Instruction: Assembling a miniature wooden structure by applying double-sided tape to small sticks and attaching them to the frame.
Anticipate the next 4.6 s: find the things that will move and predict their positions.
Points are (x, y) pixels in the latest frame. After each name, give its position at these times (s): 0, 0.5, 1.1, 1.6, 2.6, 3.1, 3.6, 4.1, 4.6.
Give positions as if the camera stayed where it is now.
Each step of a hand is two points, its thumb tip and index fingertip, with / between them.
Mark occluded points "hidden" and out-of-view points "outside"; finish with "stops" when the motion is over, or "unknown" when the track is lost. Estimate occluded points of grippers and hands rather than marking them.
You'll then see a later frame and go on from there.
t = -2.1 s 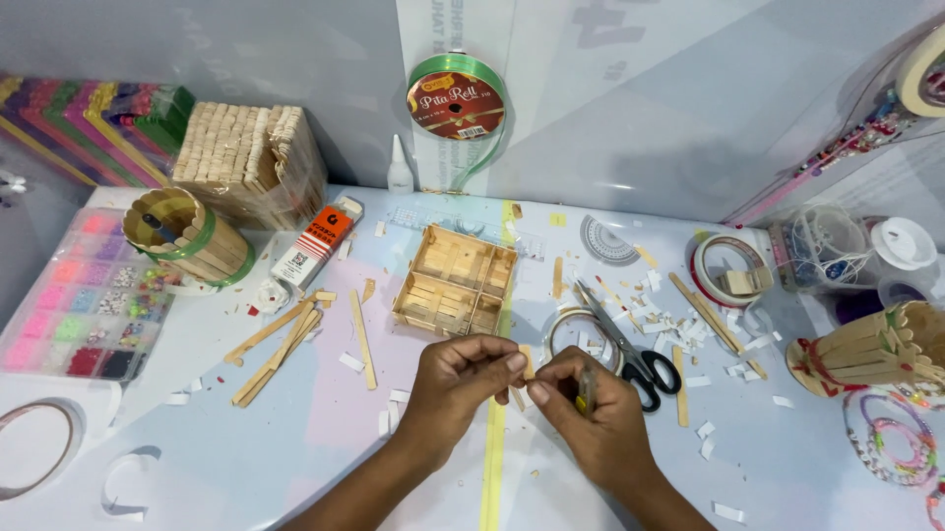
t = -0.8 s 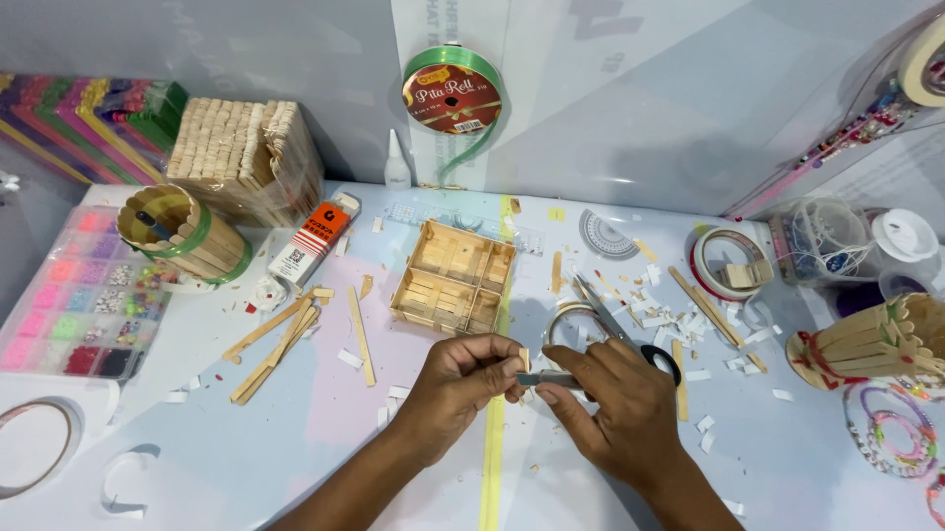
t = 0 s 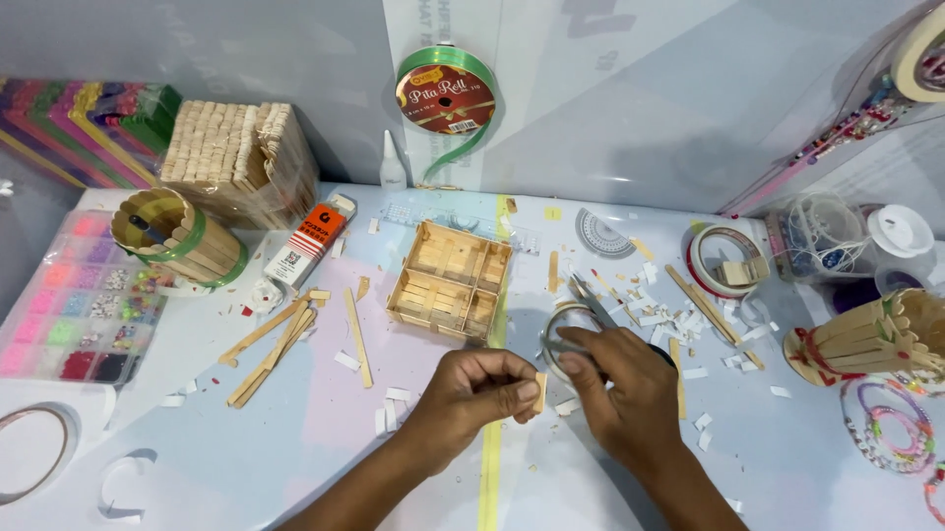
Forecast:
small taped wooden stick piece: (539, 392) (533, 374) (530, 368) (524, 364) (533, 379) (521, 345) (518, 348) (517, 351) (524, 357)
yellow and metal utility knife: (579, 351) (593, 361) (580, 358) (578, 373) (597, 401) (595, 357) (550, 369) stops
left hand: (536, 389)/(536, 398) (532, 373)/(528, 376) (525, 363)/(521, 364) (523, 361)/(522, 365) (519, 368)/(530, 362) (512, 353)/(522, 351) (515, 355)/(527, 356) stops
right hand: (566, 357)/(561, 336) (564, 359)/(545, 357) (550, 365)/(534, 370) (531, 380)/(527, 374) (548, 379)/(551, 368) (584, 358)/(548, 322) (557, 375)/(543, 316) (540, 382)/(533, 323) (545, 385)/(536, 336)

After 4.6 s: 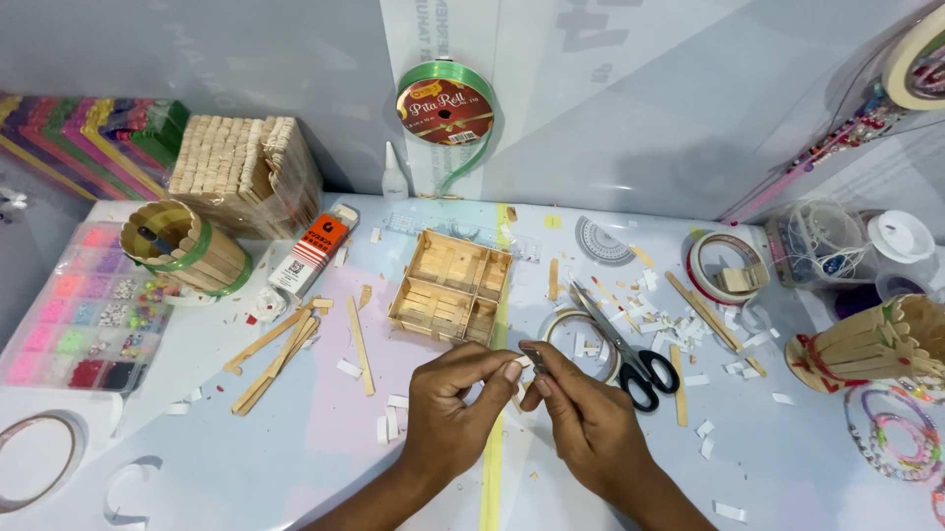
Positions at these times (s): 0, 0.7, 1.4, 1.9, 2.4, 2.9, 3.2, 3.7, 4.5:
small taped wooden stick piece: (521, 363) (518, 352) (514, 347) (516, 346) (542, 365) (530, 370) stops
yellow and metal utility knife: (543, 372) (574, 403) (588, 422) (588, 409) (596, 401) (588, 389) (583, 382) (579, 387) (582, 390)
left hand: (515, 367)/(529, 358) (509, 362)/(516, 363) (505, 357)/(513, 360) (507, 356)/(514, 353) (535, 375)/(543, 371) (533, 376)/(535, 363) stops
right hand: (542, 390)/(533, 342) (567, 366)/(538, 361) (563, 367)/(558, 379) (551, 379)/(541, 377) (553, 370)/(556, 368) (574, 365)/(541, 348) (562, 379)/(551, 344) (549, 382)/(537, 363) (544, 379)/(536, 366)

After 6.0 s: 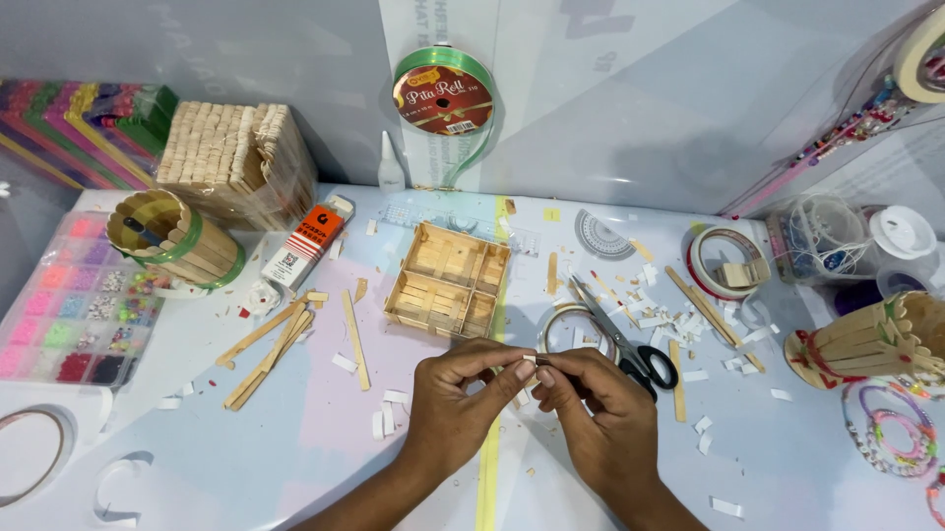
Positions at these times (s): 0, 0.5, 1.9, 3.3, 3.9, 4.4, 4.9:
small taped wooden stick piece: (529, 360) (529, 360) (526, 359) (522, 361) (537, 392) (532, 393) (571, 352)
left hand: (531, 369)/(535, 357) (531, 369)/(534, 357) (527, 366)/(532, 355) (522, 364)/(522, 357) (536, 393)/(533, 384) (533, 388)/(530, 382) (497, 360)/(495, 355)
right hand: (543, 376)/(535, 363) (542, 376)/(535, 362) (542, 375)/(537, 358) (556, 360)/(555, 350) (541, 391)/(536, 370) (543, 386)/(544, 385) (589, 356)/(586, 354)

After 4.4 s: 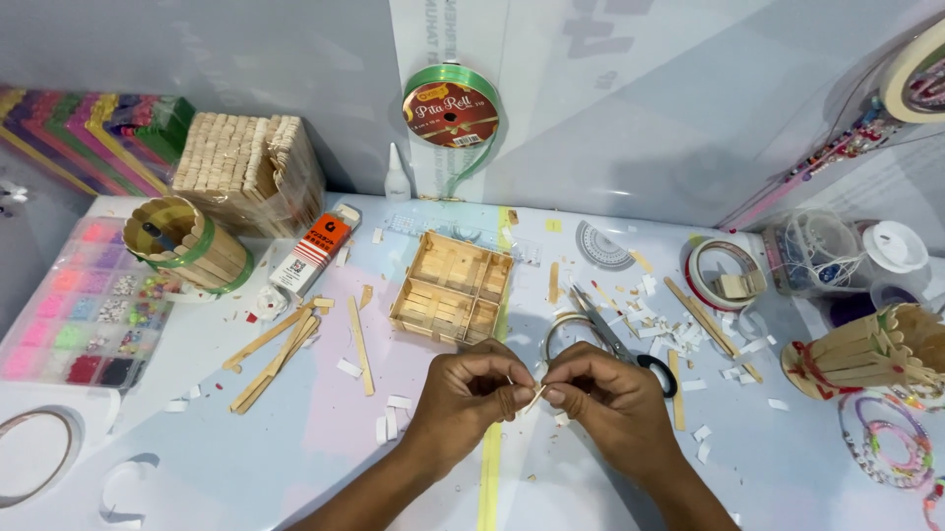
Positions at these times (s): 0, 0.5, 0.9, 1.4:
small taped wooden stick piece: (534, 398) (572, 358) (570, 345) (561, 344)
left hand: (535, 393)/(532, 387) (501, 364)/(499, 360) (460, 384)/(455, 376) (423, 313)/(443, 303)
right hand: (545, 391)/(546, 390) (590, 362)/(587, 360) (588, 348)/(586, 349) (580, 348)/(578, 346)

